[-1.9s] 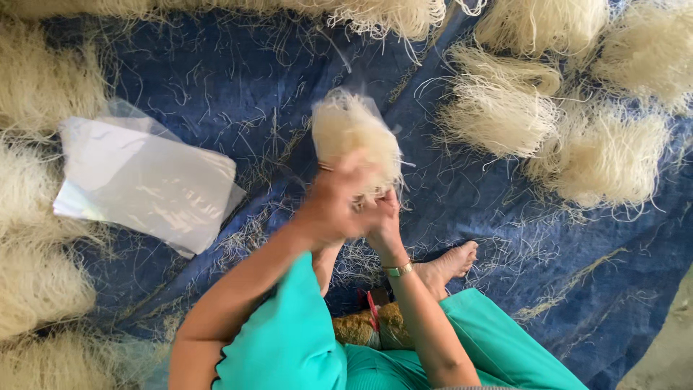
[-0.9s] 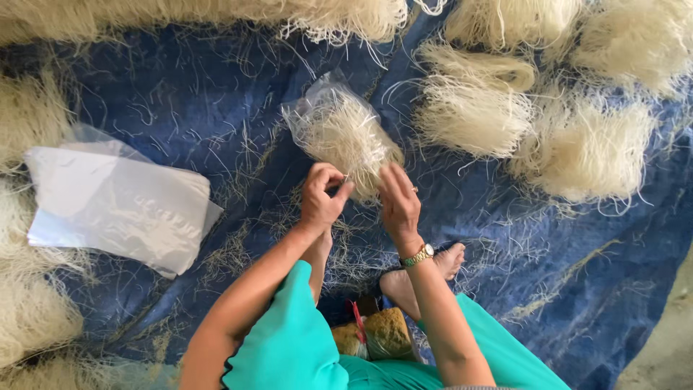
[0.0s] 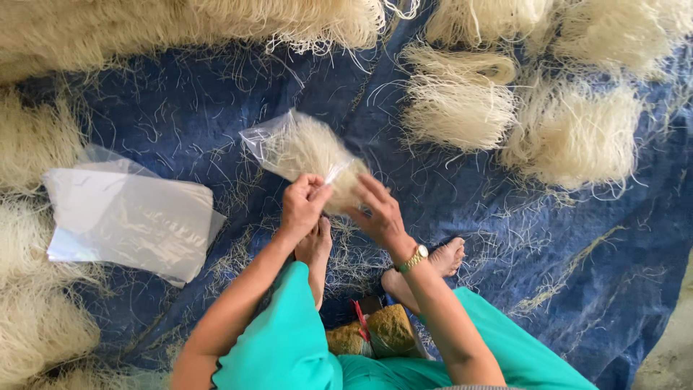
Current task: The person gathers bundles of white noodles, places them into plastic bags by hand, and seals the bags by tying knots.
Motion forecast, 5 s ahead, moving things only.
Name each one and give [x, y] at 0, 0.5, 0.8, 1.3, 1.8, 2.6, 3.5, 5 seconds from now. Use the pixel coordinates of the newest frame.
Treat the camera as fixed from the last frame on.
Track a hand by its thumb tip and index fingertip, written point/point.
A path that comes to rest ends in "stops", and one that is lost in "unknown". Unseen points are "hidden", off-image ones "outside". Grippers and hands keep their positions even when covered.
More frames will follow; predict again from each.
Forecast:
clear plastic bag of white noodles: [309, 160] [306, 221] [335, 255] [327, 222] [345, 238] [359, 236] [360, 220] [363, 228]
left hand: [334, 194]/[327, 191] [331, 233]/[331, 227] [333, 251]/[338, 243] [330, 256]/[333, 249] [356, 294]/[350, 271] [353, 252]/[334, 240] [344, 214]/[339, 198] [302, 229]/[297, 230]
right hand: [344, 213]/[348, 188] [370, 253]/[373, 224] [363, 268]/[359, 263] [341, 255]/[334, 244] [366, 266]/[372, 262] [368, 270]/[378, 282] [387, 248]/[383, 248] [423, 221]/[436, 228]

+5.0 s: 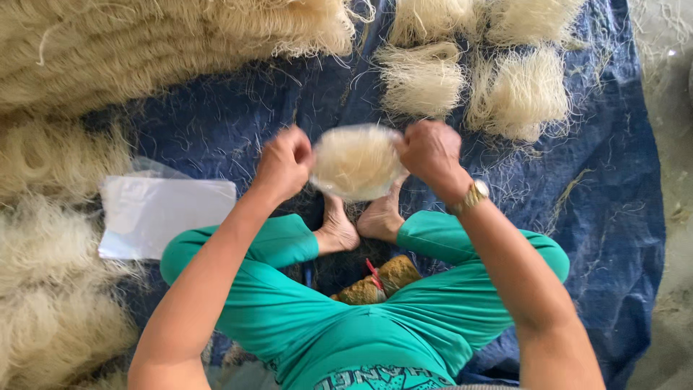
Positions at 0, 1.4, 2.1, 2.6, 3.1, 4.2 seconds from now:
clear plastic bag of white noodles: [355, 163] [358, 184] [356, 182] [345, 183] [372, 196] [384, 214]
left hand: [309, 163]/[305, 159] [353, 214]/[334, 173] [390, 223]/[396, 193] [382, 208]/[391, 169] [413, 236]/[431, 214] [366, 224]/[354, 172]
right hand: [399, 152]/[410, 157] [403, 180]/[406, 200] [362, 195]/[344, 187] [361, 200]/[354, 169] [397, 211]/[397, 196] [408, 217]/[419, 193]

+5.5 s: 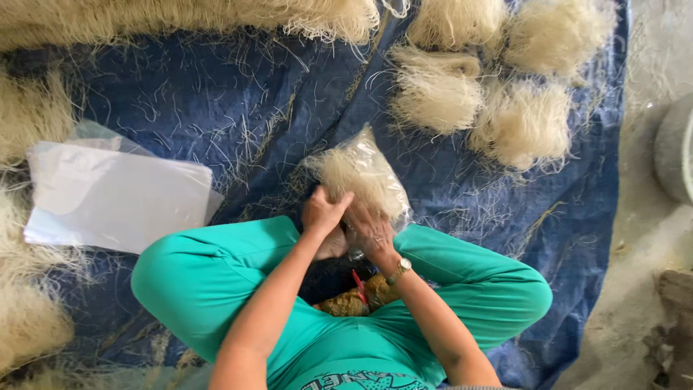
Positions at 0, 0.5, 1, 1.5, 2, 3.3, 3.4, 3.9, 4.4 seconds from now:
clear plastic bag of white noodles: [363, 182] [361, 179] [357, 201] [354, 201] [348, 195] [353, 195] [352, 200] [358, 193] [378, 185]
left hand: [356, 195]/[339, 202] [392, 223]/[393, 222] [391, 234]/[380, 232] [339, 190]/[337, 189] [359, 196]/[344, 183] [341, 189]/[292, 170] [341, 190]/[285, 162] [375, 220]/[366, 186] [333, 168]/[334, 168]
right hand: [346, 233]/[341, 214] [370, 236]/[373, 216] [370, 209]/[388, 176] [367, 218]/[362, 192] [363, 225]/[366, 199] [385, 245]/[378, 227] [397, 243]/[403, 219] [369, 186]/[379, 182] [454, 163]/[445, 159]

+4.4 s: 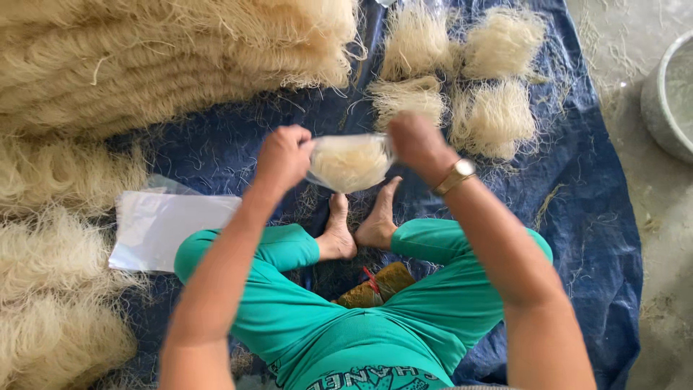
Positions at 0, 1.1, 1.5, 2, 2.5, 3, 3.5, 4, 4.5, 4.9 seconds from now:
clear plastic bag of white noodles: [350, 164] [313, 172] [323, 195] [349, 160] [352, 184] [343, 172] [353, 167] [353, 165] [355, 163] [361, 159]
left hand: [311, 151]/[313, 152] [269, 141]/[272, 142] [304, 140]/[302, 146] [341, 134]/[339, 136] [346, 182]/[331, 146] [315, 197]/[302, 167] [333, 161]/[348, 166] [320, 155]/[333, 162] [324, 152]/[338, 159] [365, 171]/[355, 140]
right hand: [408, 140]/[402, 139] [362, 174]/[358, 184] [363, 195]/[354, 198] [374, 203]/[373, 206] [376, 168]/[377, 169] [379, 178]/[377, 144] [376, 154]/[366, 161] [382, 155]/[377, 150] [386, 143]/[368, 143] [394, 143]/[378, 153]

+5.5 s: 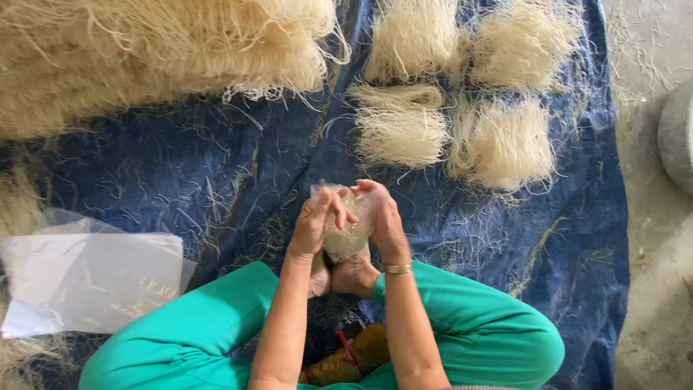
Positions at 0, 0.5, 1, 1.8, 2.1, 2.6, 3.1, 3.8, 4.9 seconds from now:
left hand: [331, 197]/[344, 221] [338, 199]/[350, 211] [352, 211]/[356, 190] [370, 218]/[374, 188] [359, 214]/[360, 198] [365, 210]/[355, 236] [355, 233]/[353, 211] [343, 226]/[344, 214] [345, 224]/[333, 226]
right hand: [375, 202]/[358, 189] [377, 191]/[366, 200] [362, 201]/[354, 201] [370, 209]/[374, 219] [353, 217]/[358, 214] [369, 215]/[370, 221] [353, 239]/[361, 222] [351, 219]/[350, 211] [350, 223]/[345, 222]

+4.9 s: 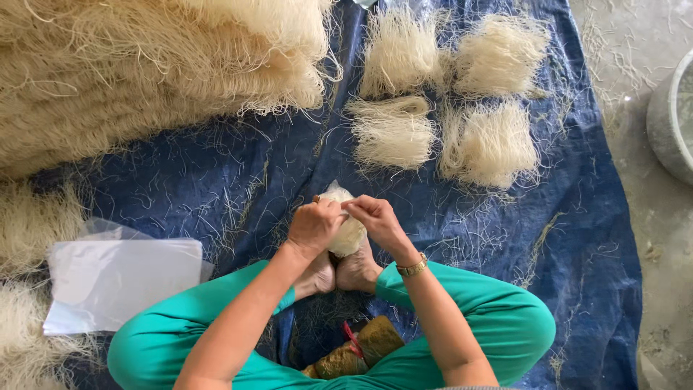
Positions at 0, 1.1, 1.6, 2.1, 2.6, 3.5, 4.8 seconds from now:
clear plastic bag of white noodles: [342, 222] [338, 212] [331, 212] [339, 199] [367, 352] [340, 205] [351, 205]
left hand: [343, 220]/[332, 222] [310, 203]/[321, 186] [308, 211]/[317, 196] [339, 238]/[328, 246] outside [337, 208]/[338, 200] [361, 202]/[360, 202]
right hand: [345, 213]/[340, 213] [359, 199]/[352, 199] [349, 197]/[348, 205] [360, 197]/[359, 203] outside [362, 202]/[361, 197] [360, 194]/[362, 194]

